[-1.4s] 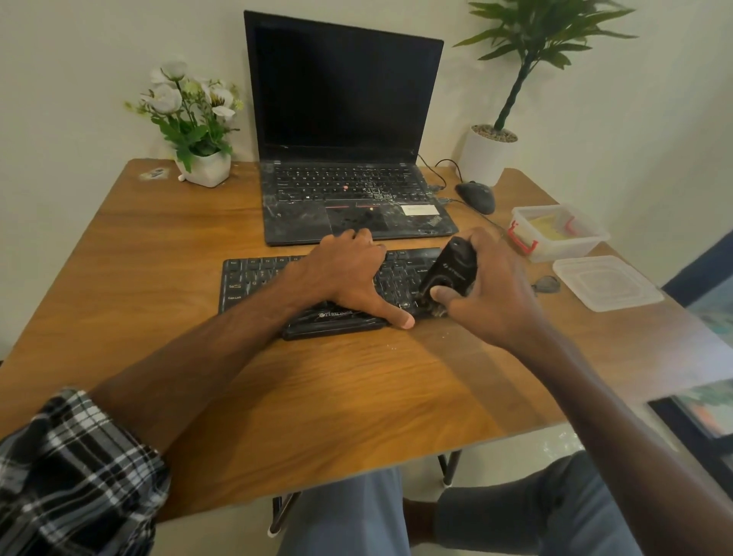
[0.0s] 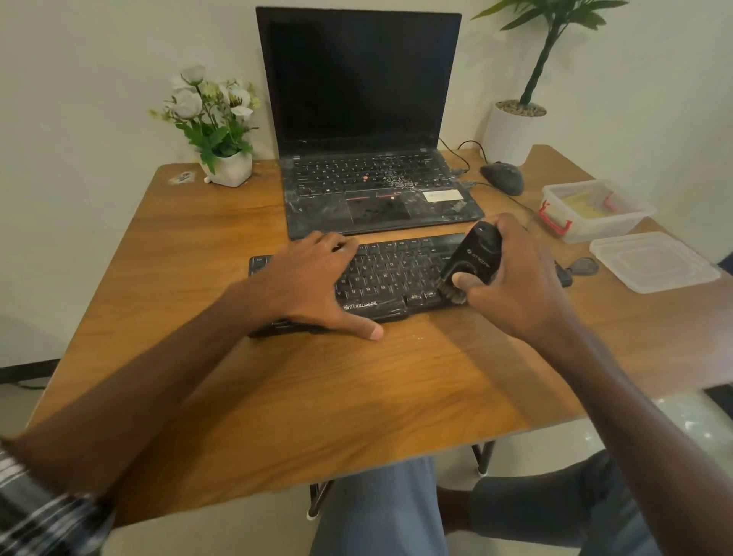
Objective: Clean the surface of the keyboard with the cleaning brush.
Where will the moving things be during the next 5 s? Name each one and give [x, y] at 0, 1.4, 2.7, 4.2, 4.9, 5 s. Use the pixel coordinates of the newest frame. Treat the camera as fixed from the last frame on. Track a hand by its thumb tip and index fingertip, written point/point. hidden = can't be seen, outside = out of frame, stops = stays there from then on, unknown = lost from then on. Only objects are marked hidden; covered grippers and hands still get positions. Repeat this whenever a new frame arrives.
black cleaning brush: [471, 260] [427, 276] [404, 274] [391, 288] [411, 295] [444, 291]
left hand: [381, 336]/[359, 234] [349, 336]/[325, 242] [349, 334]/[323, 241] [308, 336]/[288, 243] stops
right hand: [455, 276]/[476, 234] [418, 301]/[422, 258] [394, 298]/[402, 252] [374, 311]/[387, 261] [388, 309]/[418, 269] [416, 302]/[452, 264]

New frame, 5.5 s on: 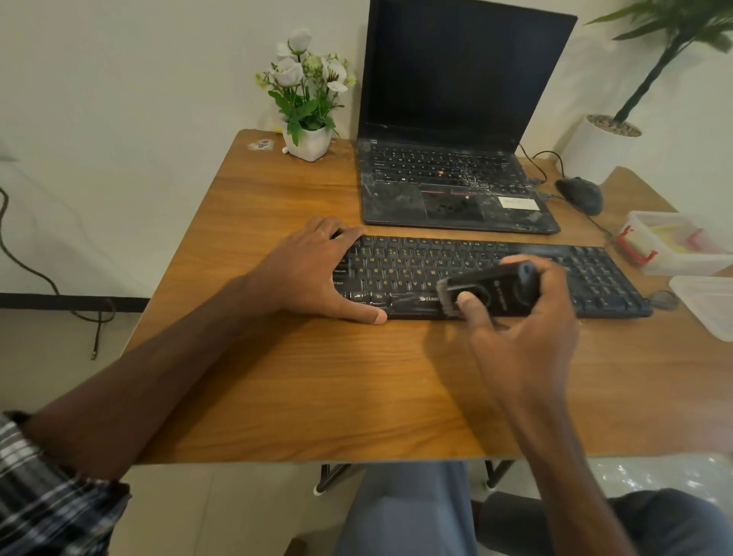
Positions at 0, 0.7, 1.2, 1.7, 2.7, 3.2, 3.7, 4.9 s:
black cleaning brush: [490, 290] [414, 276] [396, 265] [420, 249] [392, 259] [385, 250] [362, 256] [366, 276]
left hand: [382, 320]/[364, 227] [380, 320]/[362, 227] [379, 320]/[362, 229] [380, 320]/[363, 226] [342, 321]/[352, 226] [340, 319]/[349, 229] [343, 319]/[352, 234] [335, 328]/[353, 229]
right hand: [462, 298]/[503, 264] [401, 294]/[422, 246] [381, 286]/[396, 238] [402, 267]/[419, 214] [372, 276]/[394, 228] [367, 271]/[383, 219] [348, 275]/[362, 226] [352, 304]/[353, 246]

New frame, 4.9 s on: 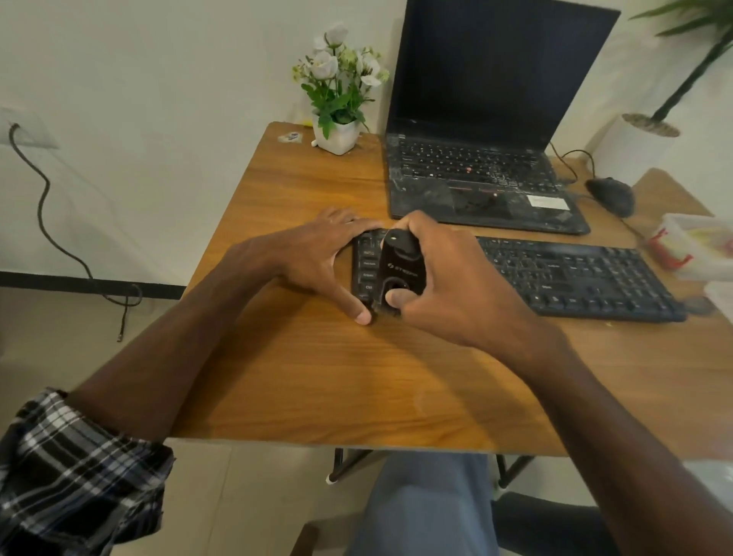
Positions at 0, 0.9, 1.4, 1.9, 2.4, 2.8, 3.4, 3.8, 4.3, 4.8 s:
black cleaning brush: [400, 268] [451, 278] [395, 265] [408, 259] [388, 267] [508, 288] [577, 317] [639, 333] [682, 352] [677, 363]
left hand: [364, 319]/[382, 223] [356, 315]/[377, 222] [358, 312]/[381, 225] [358, 313]/[381, 224] [357, 314]/[383, 229] [362, 313]/[380, 223] [483, 284]/[487, 240] [536, 276]/[541, 265] [595, 307]/[589, 293] [580, 317]/[575, 290]
right hand: [384, 296]/[388, 238] [425, 291]/[452, 250] [375, 272]/[403, 233] [386, 273]/[412, 229] [369, 279]/[392, 232] [485, 294]/[511, 263] [581, 317]/[580, 297] [651, 307]/[619, 305] [705, 324]/[642, 308] [697, 329]/[648, 319]

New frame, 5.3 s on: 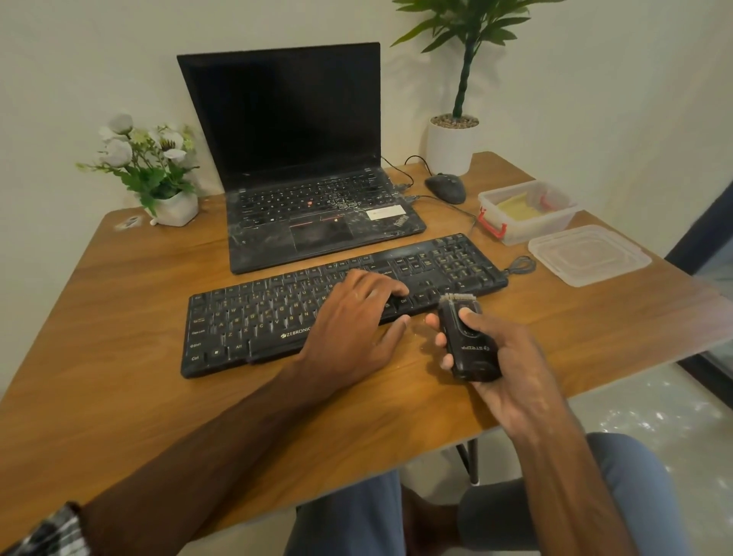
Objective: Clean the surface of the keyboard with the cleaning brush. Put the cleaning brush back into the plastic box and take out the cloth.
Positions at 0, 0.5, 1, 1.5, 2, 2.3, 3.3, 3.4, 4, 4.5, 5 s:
black cleaning brush: [468, 339] [474, 328] [594, 291] [656, 292] [630, 291] [627, 290] [613, 284] stops
yellow cloth: [519, 207] [519, 207] [519, 207] [519, 207] [519, 207] [519, 207] [519, 207] [519, 207] [516, 203] [520, 193] [552, 186]
left hand: [408, 316]/[402, 290] [405, 316]/[402, 290] [432, 308]/[428, 282] [488, 303]/[482, 279] [484, 302]/[478, 280] [484, 303]/[477, 279] [520, 255]/[509, 218] [525, 252]/[519, 207] [524, 260]/[512, 249] [523, 258]/[504, 249] [508, 212]/[508, 212]
right hand: [459, 314]/[444, 309] [467, 309]/[456, 300] [580, 270]/[588, 265] [652, 273]/[690, 281] outside/[675, 306] [610, 295]/[661, 306] [536, 204]/[543, 193] [531, 204]/[539, 200] [508, 219]/[536, 201] [502, 204]/[531, 192] [552, 178]/[562, 185]

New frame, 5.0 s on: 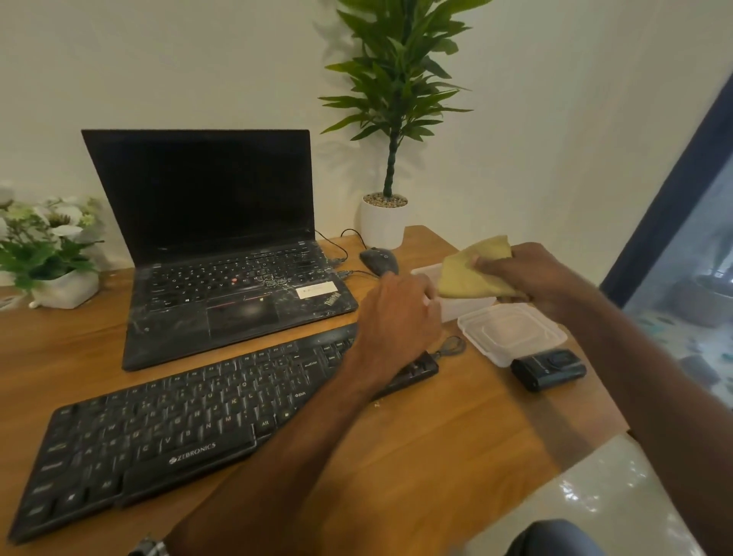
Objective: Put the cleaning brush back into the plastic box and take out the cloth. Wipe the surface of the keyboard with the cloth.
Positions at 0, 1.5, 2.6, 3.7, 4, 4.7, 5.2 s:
yellow cloth: [472, 271] [377, 345] [153, 358] [91, 399] [76, 412] [139, 388] [78, 422]
left hand: [433, 297]/[434, 296] [361, 328]/[368, 322] outside/[43, 366] [53, 552]/[27, 363] [56, 548]/[27, 365] [54, 542]/[83, 392] [52, 546]/[64, 381]
right hand: [471, 264]/[482, 269] [372, 345]/[370, 342] [137, 362]/[127, 351] [105, 386]/[46, 395] [98, 391]/[25, 400] [138, 377]/[91, 394] [107, 404]/[33, 433]

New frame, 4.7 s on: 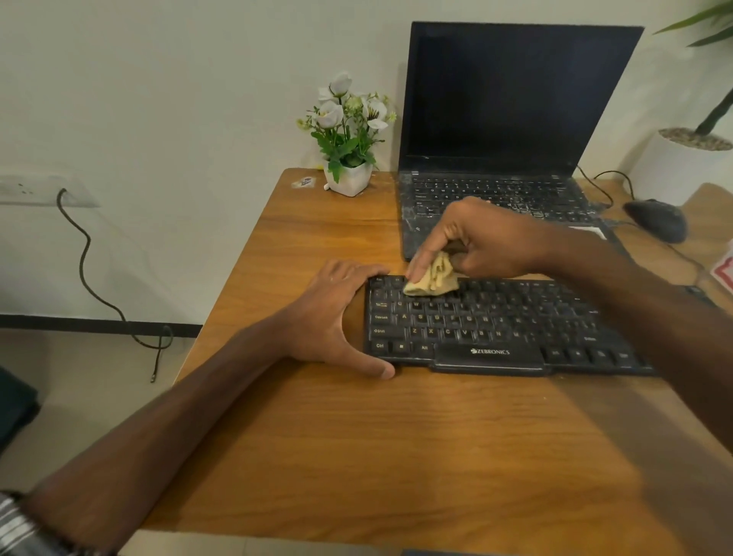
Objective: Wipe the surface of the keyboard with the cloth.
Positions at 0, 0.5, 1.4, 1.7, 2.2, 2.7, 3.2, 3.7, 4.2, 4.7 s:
yellow cloth: [434, 277] [387, 289] [423, 288] [454, 291] [452, 290] [423, 286] [434, 275] [496, 286] [523, 289] [538, 290]
left hand: [391, 370]/[389, 267] [389, 372]/[379, 253] [386, 371]/[387, 270] stops
right hand: [441, 268]/[410, 270] [411, 282]/[372, 286] [450, 279]/[410, 285] [471, 279]/[438, 289] [477, 283]/[446, 290] [446, 281]/[406, 282] [443, 275]/[424, 276] [498, 288]/[489, 291] [528, 290]/[518, 292] [539, 289]/[528, 291]

